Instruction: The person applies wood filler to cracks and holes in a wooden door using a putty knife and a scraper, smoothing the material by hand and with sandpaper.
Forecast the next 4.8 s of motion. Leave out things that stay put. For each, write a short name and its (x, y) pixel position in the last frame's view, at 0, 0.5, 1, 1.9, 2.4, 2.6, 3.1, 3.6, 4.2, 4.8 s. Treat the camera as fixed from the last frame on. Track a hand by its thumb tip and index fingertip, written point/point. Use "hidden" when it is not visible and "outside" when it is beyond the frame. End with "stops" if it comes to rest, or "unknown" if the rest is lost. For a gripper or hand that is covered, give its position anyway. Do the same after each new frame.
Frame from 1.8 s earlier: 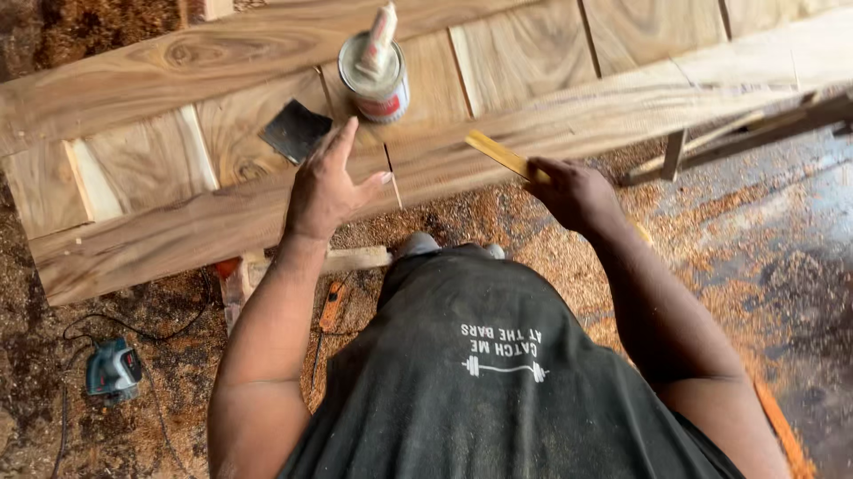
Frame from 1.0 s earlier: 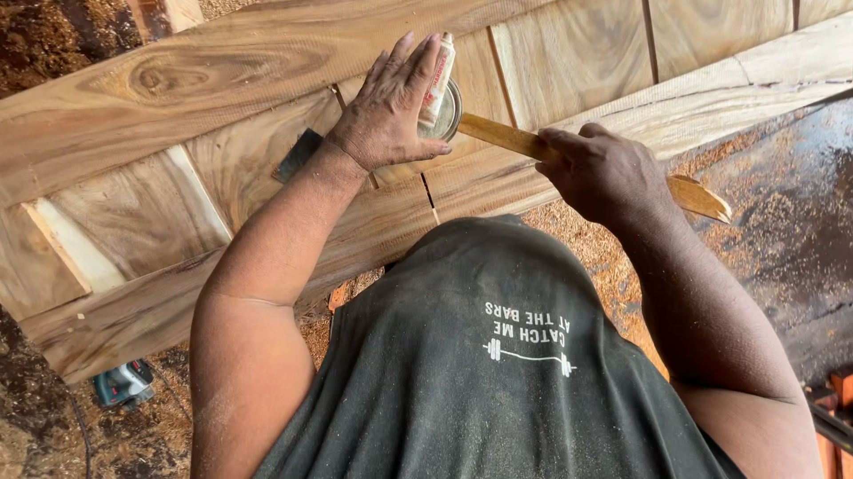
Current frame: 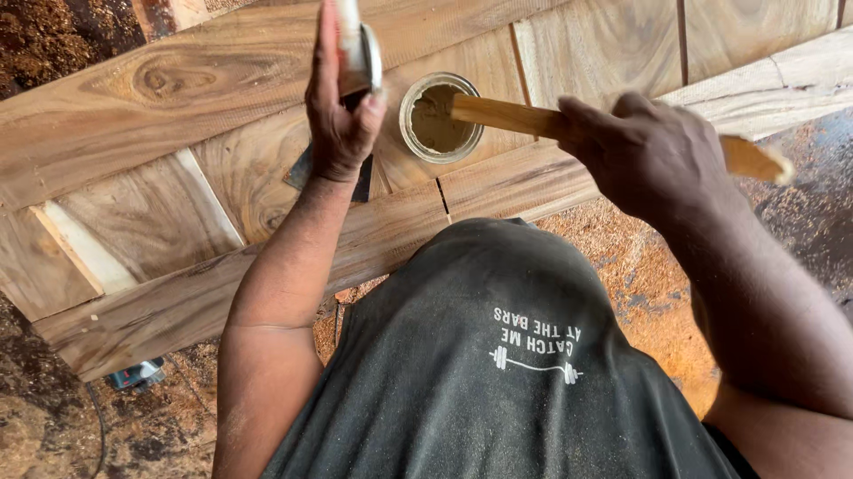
flat wooden mixing stick: (566, 126) (550, 62) (582, 89) (535, 140) (704, 170) (741, 188) (697, 185) (721, 208) (716, 218) (681, 191)
white and red hardener tube: (348, 29) (401, 12) (427, 23) (335, 40) (348, 82) (456, 81) (547, 100) (511, 77) (523, 91) (647, 187)
round metal can lid: (369, 60) (415, 3) (448, 31) (371, 73) (404, 110) (554, 118) (687, 157) (669, 162) outside outside
left hand: (382, 106)/(336, 13) (423, 27)/outside (461, 68)/(399, 1) (350, 66)/(298, 16) (369, 127)/(301, 67) (464, 135)/(398, 55) (533, 148)/(526, 71) (489, 94)/(504, 44) (500, 108)/(501, 64) (618, 192)/(612, 172)
right hand: (569, 141)/(562, 109) (489, 110)/(499, 94) (490, 110)/(505, 104) (530, 165)/(539, 133) (682, 196)/(701, 170) (728, 207)/(746, 187) (710, 204)/(696, 188) (726, 226)/(714, 201) (721, 234)/(705, 223) (663, 219)/(679, 196)

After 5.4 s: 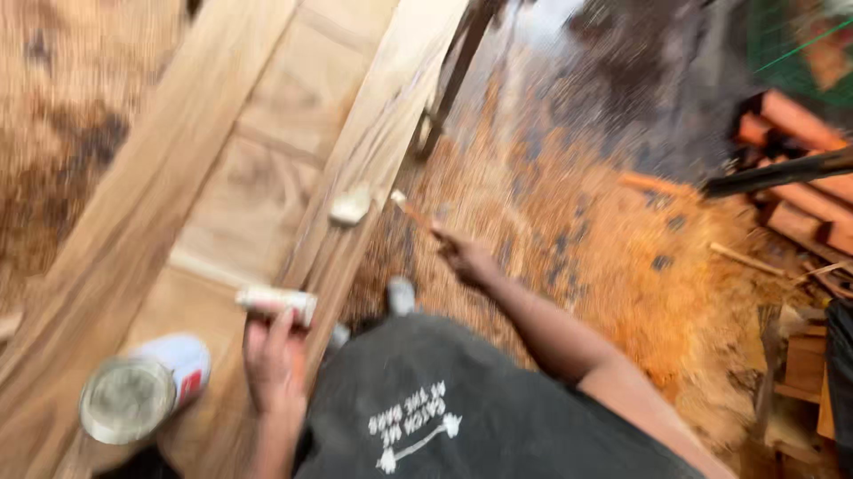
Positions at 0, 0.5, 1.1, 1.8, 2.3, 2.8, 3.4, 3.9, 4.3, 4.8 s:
flat wooden mixing stick: (435, 232) (416, 251) (357, 236) (366, 258) (369, 249) (364, 240) (359, 255) (369, 230) (385, 238) (389, 245)
white and red hardener tube: (277, 303) (319, 273) (331, 257) (339, 283) (332, 277) (345, 291) (344, 316) (307, 297) (298, 265) (313, 253)
left hand: (290, 307)/(273, 287) (328, 285)/(327, 278) (349, 282)/(336, 271) (361, 281)/(351, 287) (350, 287)/(356, 280) (351, 315)/(344, 297) (347, 298)/(341, 306) (312, 282)/(309, 306) (298, 274)/(279, 280) (301, 256)/(285, 267)
right hand: (436, 251)/(427, 227) (399, 247)/(386, 233) (356, 276)/(338, 271) (351, 304)/(349, 291) (357, 297)/(361, 288) (350, 282)/(347, 279) (340, 301)/(350, 295) (356, 272)/(345, 256) (393, 251)/(380, 234) (395, 251)/(391, 244)

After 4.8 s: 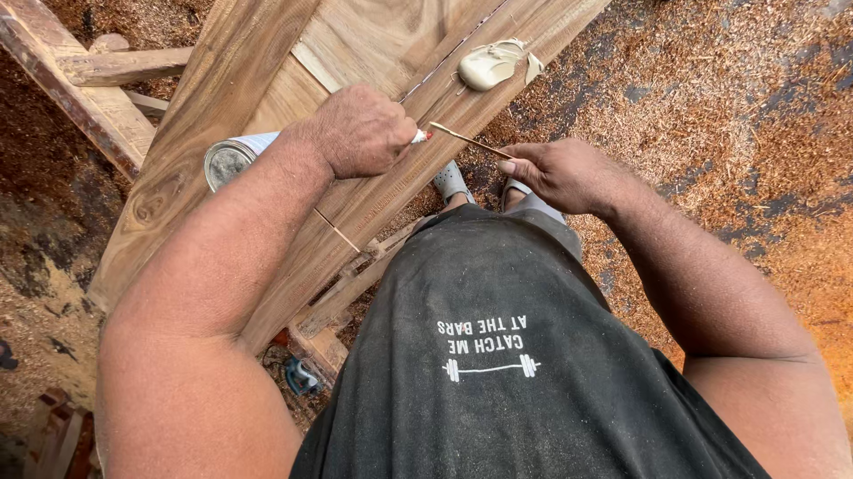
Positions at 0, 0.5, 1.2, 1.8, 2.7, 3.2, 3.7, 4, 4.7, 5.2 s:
flat wooden mixing stick: (504, 154) (500, 160) (566, 116) (578, 90) (554, 138) (455, 151) (461, 146) (450, 175) (468, 184) (491, 177)
white and red hardener tube: (416, 136) (419, 126) (324, 143) (368, 206) (395, 176) (393, 171) (416, 216) (406, 239) (417, 234) (405, 186)
left hand: (402, 135)/(382, 142) (396, 130)/(386, 129) (329, 148)/(307, 169) (368, 183)/(380, 191) (395, 164)/(404, 165) (402, 191)/(420, 187) (407, 222)/(417, 216) (401, 220)/(398, 224) (417, 210)/(403, 226) (406, 191)/(388, 195)
right hand: (504, 167)/(509, 152) (504, 170)/(504, 174) (564, 126)/(564, 107) (571, 117)/(586, 80) (506, 156)/(505, 155) (432, 194)/(424, 193) (428, 193)/(428, 192) (415, 215)/(436, 212) (429, 216)/(436, 217) (512, 180)/(498, 184)

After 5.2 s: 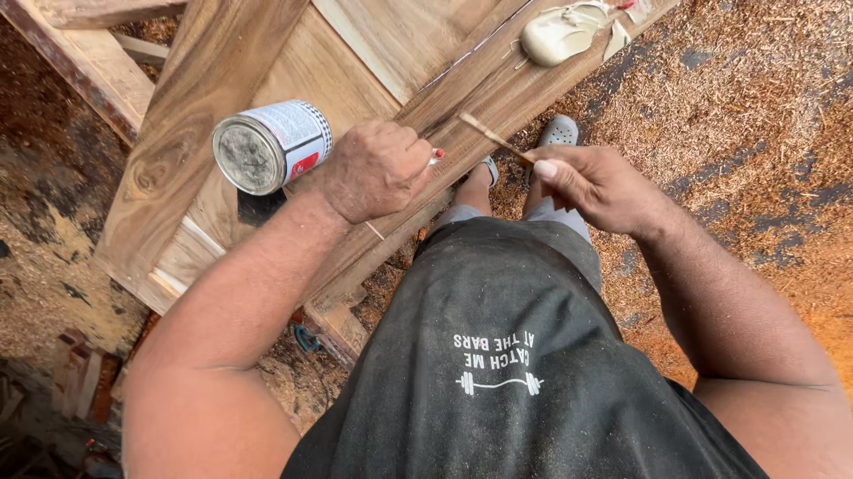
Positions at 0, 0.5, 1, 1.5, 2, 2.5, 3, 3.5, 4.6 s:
flat wooden mixing stick: (522, 157) (512, 175) (545, 197) (672, 91) (632, 94) (607, 35) (656, 34) (648, 14) (673, 49)
white and red hardener tube: (432, 158) (432, 150) (431, 136) (264, 133) (246, 113) (265, 111) (232, 109) (217, 194) (217, 194)
left hand: (432, 164)/(412, 166) (429, 157)/(409, 155) (430, 138)/(403, 141) (283, 136)/(270, 116) (260, 116)/(241, 91) (325, 134)/(246, 65) (301, 128)/(209, 78) (369, 170)/(322, 144) (409, 146)/(371, 125)
right hand: (546, 161)/(527, 164) (530, 178)/(523, 198) (541, 172)/(534, 207) (669, 54)/(656, 76) (629, 72)/(618, 93) (588, 42)/(600, 32) (618, 36)/(637, 37) (616, 24)/(629, 20) (610, 53)/(617, 39)

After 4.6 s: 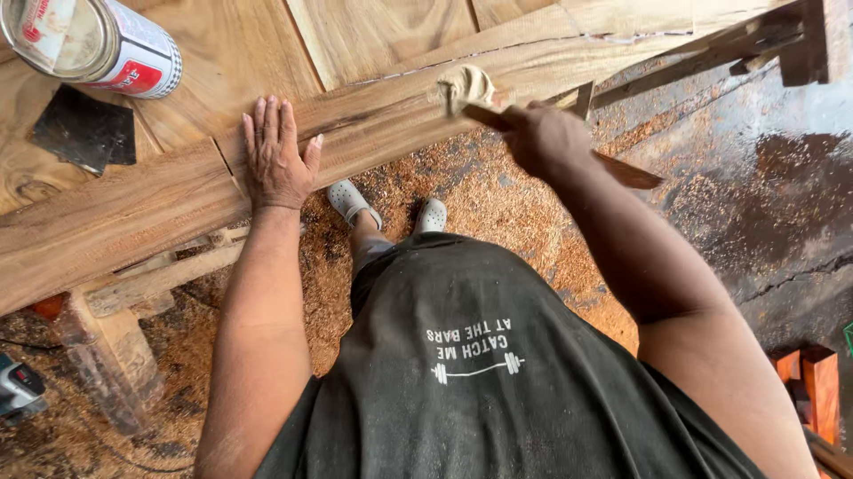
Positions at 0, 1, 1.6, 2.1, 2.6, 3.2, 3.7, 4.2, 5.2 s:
flat wooden mixing stick: (540, 137) (547, 145) (549, 121) (548, 106) (544, 147) (548, 141) (567, 109) (557, 141) (558, 148)
left hand: (317, 132)/(281, 96) (314, 136)/(277, 103) (317, 140)/(279, 103) (318, 145)/(280, 110) (318, 148)/(281, 116) (319, 146)/(283, 112) (317, 152)/(281, 116) (316, 145)/(278, 110) (308, 138)/(273, 103)
right hand: (506, 123)/(507, 119) (515, 120)/(516, 117) (521, 115)/(510, 110) (532, 102)/(530, 100) (519, 125)/(522, 131) (522, 131)/(523, 126) (544, 107)/(543, 103) (542, 139)/(541, 133) (534, 133)/(539, 120)

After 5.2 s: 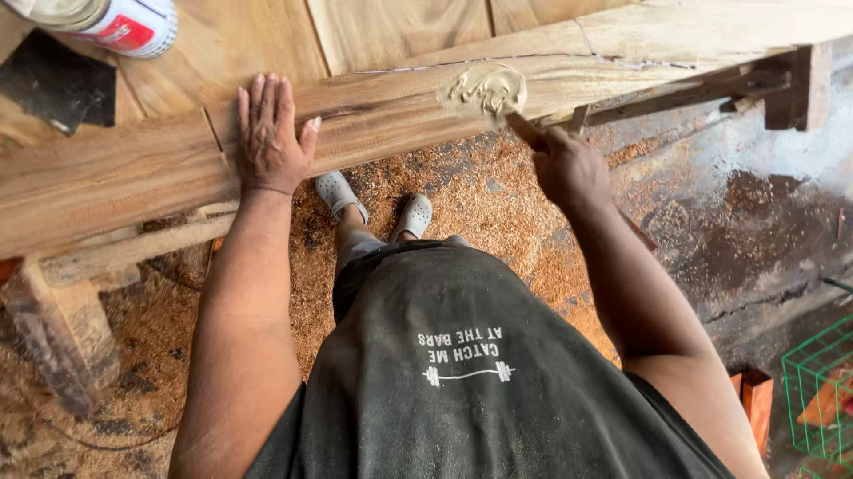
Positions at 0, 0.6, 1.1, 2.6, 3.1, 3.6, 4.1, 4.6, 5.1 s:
flat wooden mixing stick: (560, 160) (542, 141) (568, 119) (568, 139) (585, 147) (546, 114) (547, 144) (593, 138) (546, 127)
left hand: (312, 114)/(280, 71) (311, 114)/(279, 73) (315, 118)/(285, 76) (317, 119)/(289, 77) (316, 116)/(288, 74) (322, 116)/(295, 75) (319, 116)/(298, 70) (305, 123)/(287, 76) (287, 235)/(274, 200)
right hand: (538, 141)/(544, 130) (518, 132)/(519, 126) (548, 112)/(553, 121) (550, 120)/(549, 128) (558, 129)/(562, 131) (527, 99)/(532, 111) (533, 112)/(536, 124) (560, 110)/(565, 122) (530, 131)/(538, 128)

